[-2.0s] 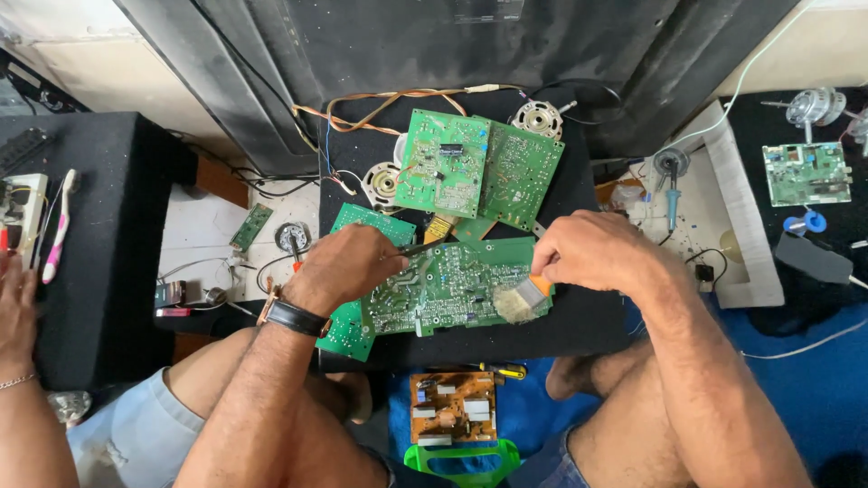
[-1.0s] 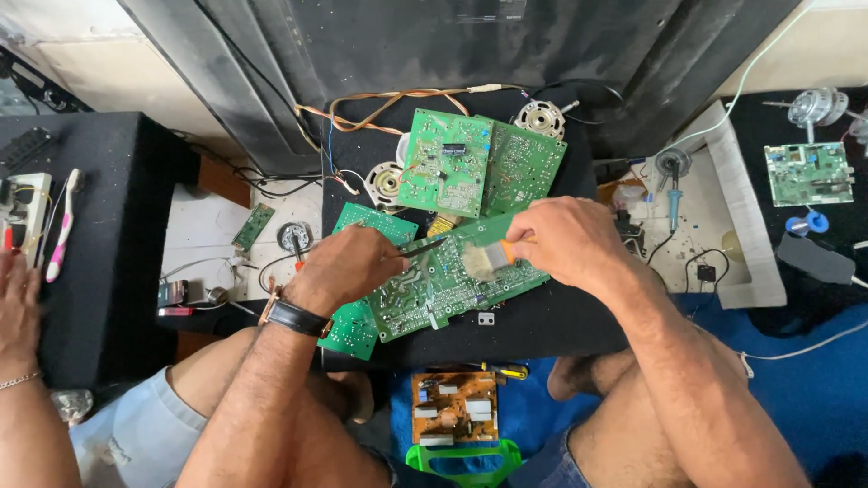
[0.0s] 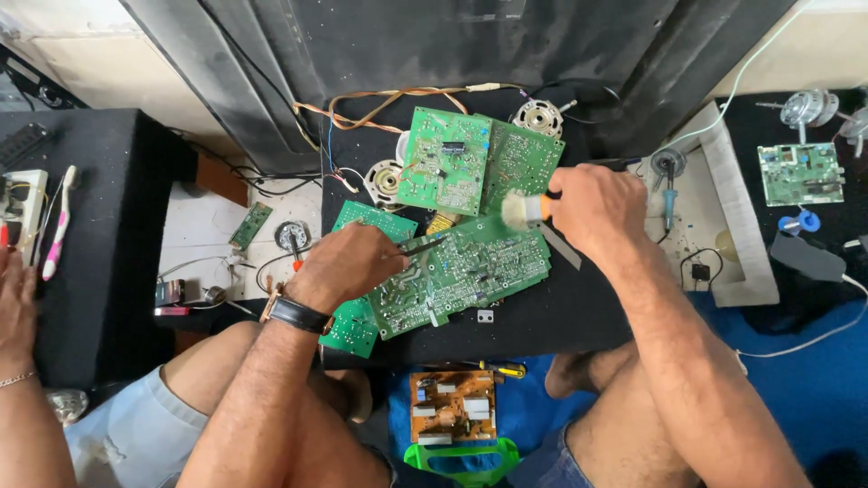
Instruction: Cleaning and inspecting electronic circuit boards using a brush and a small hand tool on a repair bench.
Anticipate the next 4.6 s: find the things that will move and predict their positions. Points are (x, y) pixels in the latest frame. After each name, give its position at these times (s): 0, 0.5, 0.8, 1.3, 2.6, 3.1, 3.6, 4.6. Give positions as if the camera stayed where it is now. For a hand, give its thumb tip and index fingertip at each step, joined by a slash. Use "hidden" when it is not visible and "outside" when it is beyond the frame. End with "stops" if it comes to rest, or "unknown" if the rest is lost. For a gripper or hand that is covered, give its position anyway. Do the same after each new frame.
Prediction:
orange-handled paintbrush: (534, 207) (511, 252) (506, 247) (537, 201) (523, 253) (533, 196) (491, 258) (467, 300)
right hand: (547, 209)/(546, 190) (527, 246)/(522, 237) (522, 243)/(517, 232) (546, 202)/(552, 197) (542, 250)/(544, 251) (572, 191)/(569, 181) (491, 241)/(495, 241) (464, 295)/(463, 296)

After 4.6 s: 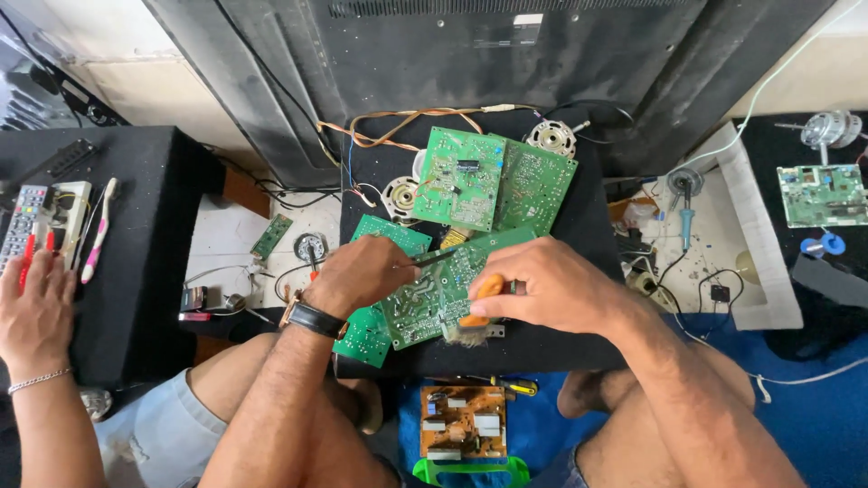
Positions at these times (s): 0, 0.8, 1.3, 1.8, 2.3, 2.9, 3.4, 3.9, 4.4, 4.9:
orange-handled paintbrush: (477, 309) (463, 301) (457, 303) (453, 319) (450, 321) (468, 331) (461, 332) (458, 342) (463, 309) (460, 348)
right hand: (475, 305)/(474, 305) (467, 316)/(454, 309) (470, 307)/(454, 310) (467, 321)/(457, 329) (455, 325)/(451, 333) (469, 326)/(458, 332) (471, 344)/(455, 361) (483, 344)/(465, 372) (484, 328)/(473, 346) (487, 359)/(482, 389)

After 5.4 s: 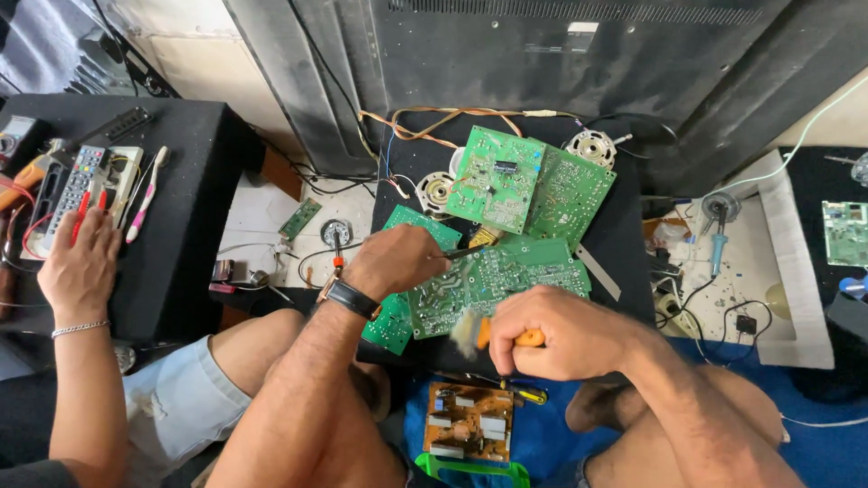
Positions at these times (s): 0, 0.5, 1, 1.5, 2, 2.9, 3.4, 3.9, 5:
orange-handled paintbrush: (490, 333) (503, 289) (486, 323) (488, 317) (492, 292) (485, 338) (486, 342) (499, 277) (487, 361)
left hand: (446, 265)/(447, 266) (446, 264)/(446, 268) (446, 265)/(444, 269) (445, 265)/(442, 272) (446, 265)/(443, 274) (447, 262)/(416, 275) (445, 266)/(443, 270) (445, 264)/(442, 270) (444, 265)/(416, 276)
right hand: (518, 350)/(511, 374) (520, 309)/(510, 323) (514, 339)/(502, 362) (516, 337)/(505, 358) (510, 325)/(504, 339) (520, 363)/(501, 392) (515, 355)/(500, 384) (520, 311)/(510, 324) (516, 370)/(491, 398)

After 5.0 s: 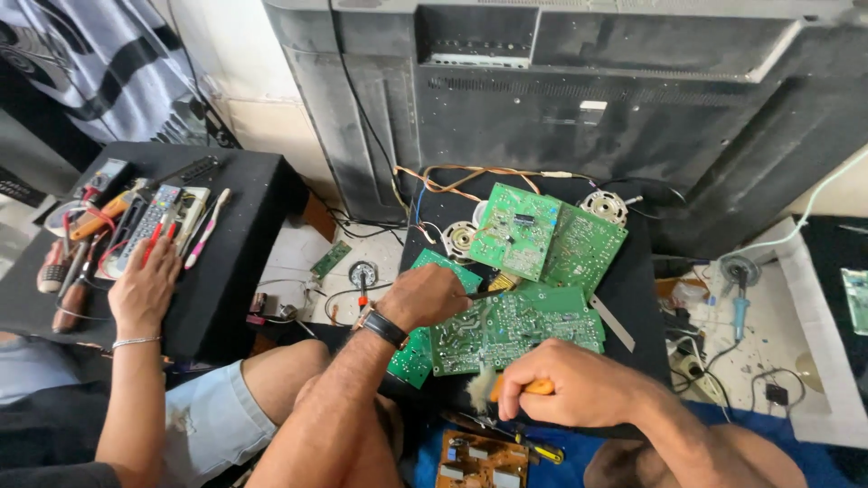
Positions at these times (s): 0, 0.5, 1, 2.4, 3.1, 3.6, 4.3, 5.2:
orange-handled paintbrush: (505, 386) (502, 377) (507, 392) (510, 386) (522, 326) (514, 350) (512, 348) (509, 375)
left hand: (467, 301)/(440, 309) (470, 303)/(443, 316) (468, 305)/(444, 315) (449, 304)/(427, 318) (454, 314)/(451, 321) (447, 312)/(446, 320) (448, 310)/(430, 324) (448, 315)/(445, 322)
right hand: (531, 396)/(507, 421) (520, 392)/(503, 409) (532, 405)/(507, 427) (544, 396)/(516, 419) (536, 351)/(525, 371) (534, 374)/(517, 396) (538, 379)/(526, 401) (538, 387)/(510, 408)

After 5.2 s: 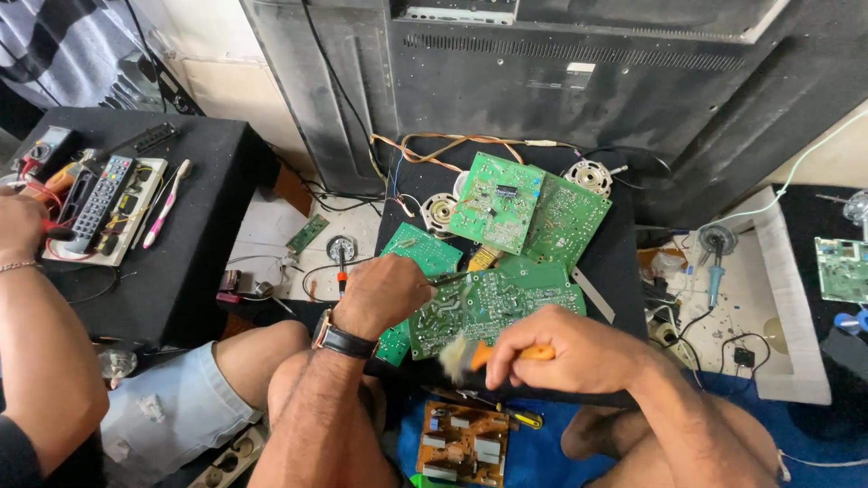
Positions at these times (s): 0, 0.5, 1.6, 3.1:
orange-handled paintbrush: (486, 355) (493, 298) (497, 315) (516, 277)
long green circuit board: (495, 309) (495, 310) (488, 333) (493, 334)
right hand: (515, 366)/(487, 388) (515, 321)/(494, 343) (515, 332)/(501, 351) (531, 300)/(520, 314)

